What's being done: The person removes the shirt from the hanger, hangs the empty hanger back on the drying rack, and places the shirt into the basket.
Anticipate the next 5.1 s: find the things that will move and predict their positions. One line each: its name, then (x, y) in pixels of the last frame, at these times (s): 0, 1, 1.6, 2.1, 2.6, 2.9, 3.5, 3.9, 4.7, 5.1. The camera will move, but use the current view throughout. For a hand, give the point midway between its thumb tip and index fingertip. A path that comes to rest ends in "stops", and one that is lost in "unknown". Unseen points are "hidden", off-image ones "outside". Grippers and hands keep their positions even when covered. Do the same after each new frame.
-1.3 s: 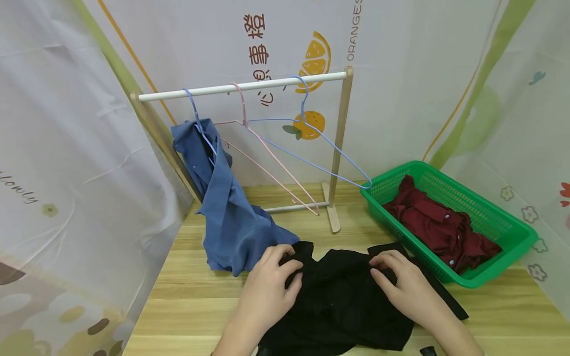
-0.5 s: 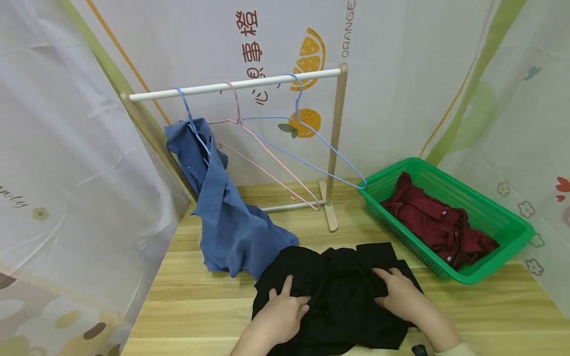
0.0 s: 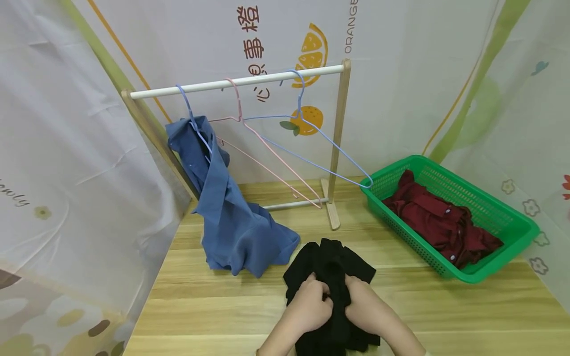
black shirt: (332, 292) (336, 296) (331, 293) (331, 290) (337, 289) (359, 274) (474, 181) (475, 182) (433, 205) (441, 214)
left hand: (327, 303) (296, 313) (313, 294) (309, 299) (318, 297) (344, 280) (442, 191) (450, 187) (416, 216) (414, 219)

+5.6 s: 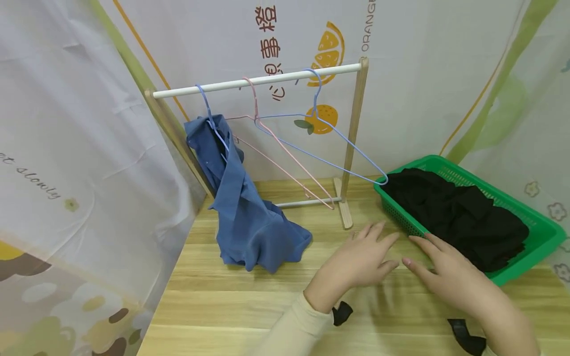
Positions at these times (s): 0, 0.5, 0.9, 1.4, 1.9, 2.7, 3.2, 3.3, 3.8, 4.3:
left hand: (398, 250) (356, 269) (346, 267) (324, 249) (262, 185) (173, 81) (174, 89) stops
right hand: (404, 250) (394, 269) (375, 277) (351, 272) (313, 239) (253, 186) (248, 198) (250, 199) (253, 199) (253, 193)

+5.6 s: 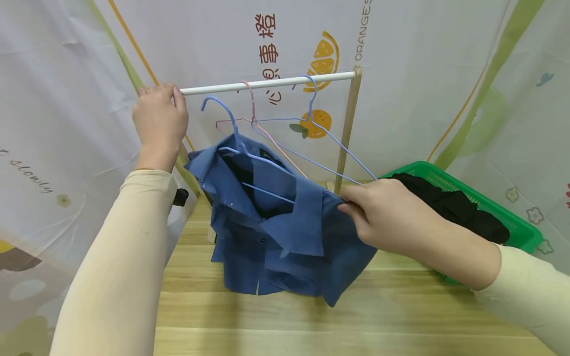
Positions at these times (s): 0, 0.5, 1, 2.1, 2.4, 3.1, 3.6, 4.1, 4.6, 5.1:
blue collared shirt: (281, 225) (297, 250) (305, 252) (304, 251) (304, 255) (307, 261) (311, 258) (312, 258) (318, 255) (320, 240)
blue wire hanger: (254, 172) (282, 218) (300, 224) (295, 220) (294, 225) (309, 234) (315, 232) (313, 237) (310, 228) (308, 200)
left hand: (169, 87) (172, 87) (171, 87) (246, 216) (252, 225) (263, 232) (267, 232) (267, 236) (270, 224) (266, 194)
right hand: (341, 213) (381, 230) (389, 233) (388, 225) (381, 218) (358, 229) (369, 228) (380, 235) (387, 226) (388, 201)

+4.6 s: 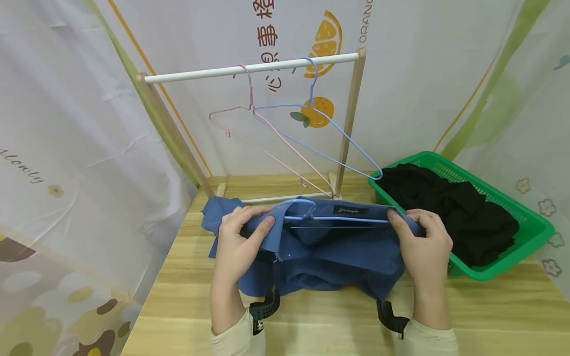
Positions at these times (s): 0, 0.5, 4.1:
blue collared shirt: (316, 249) (318, 233) (318, 238)
blue wire hanger: (309, 221) (306, 191) (278, 201)
left hand: (268, 216) (264, 185) (254, 180)
right hand: (391, 219) (393, 193) unknown

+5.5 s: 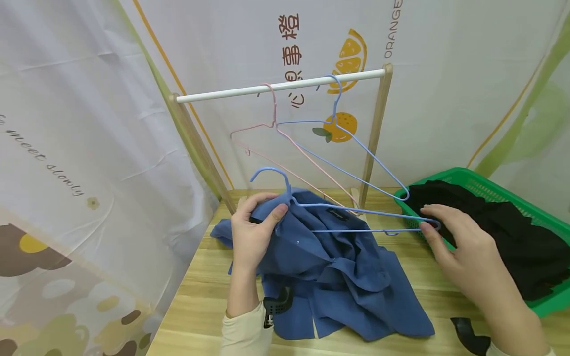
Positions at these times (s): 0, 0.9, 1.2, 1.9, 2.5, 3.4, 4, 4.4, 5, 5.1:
blue collared shirt: (330, 267) (329, 270) (329, 272) (326, 271) (324, 273) (313, 285) stops
blue wire hanger: (303, 216) (326, 227) (337, 226) (368, 225) (389, 217) (361, 214) (327, 158) (294, 143) (249, 137) (243, 142)
left hand: (278, 201) (295, 210) (279, 211) (247, 216) (238, 222) (238, 201) (180, 141) (172, 105) (178, 101) (178, 101)
right hand: (418, 216) (405, 237) (421, 237) (461, 238) (480, 238) (455, 236) (426, 205) (368, 173) (294, 167) (286, 169)

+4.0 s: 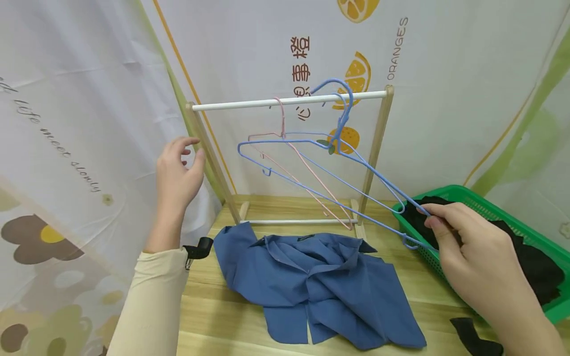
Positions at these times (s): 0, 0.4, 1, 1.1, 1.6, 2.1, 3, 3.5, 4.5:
blue wire hanger: (331, 168) (303, 153) (262, 146) (256, 150) (246, 154) (248, 162) (254, 165) stops
left hand: (195, 146) (189, 113) (195, 109) (195, 109) (191, 112) (191, 114) (191, 115) (195, 111) (232, 205)
right hand: (422, 215) (369, 184) (300, 175) (293, 177) (269, 180) (268, 195) (260, 182) (272, 165) (357, 241)

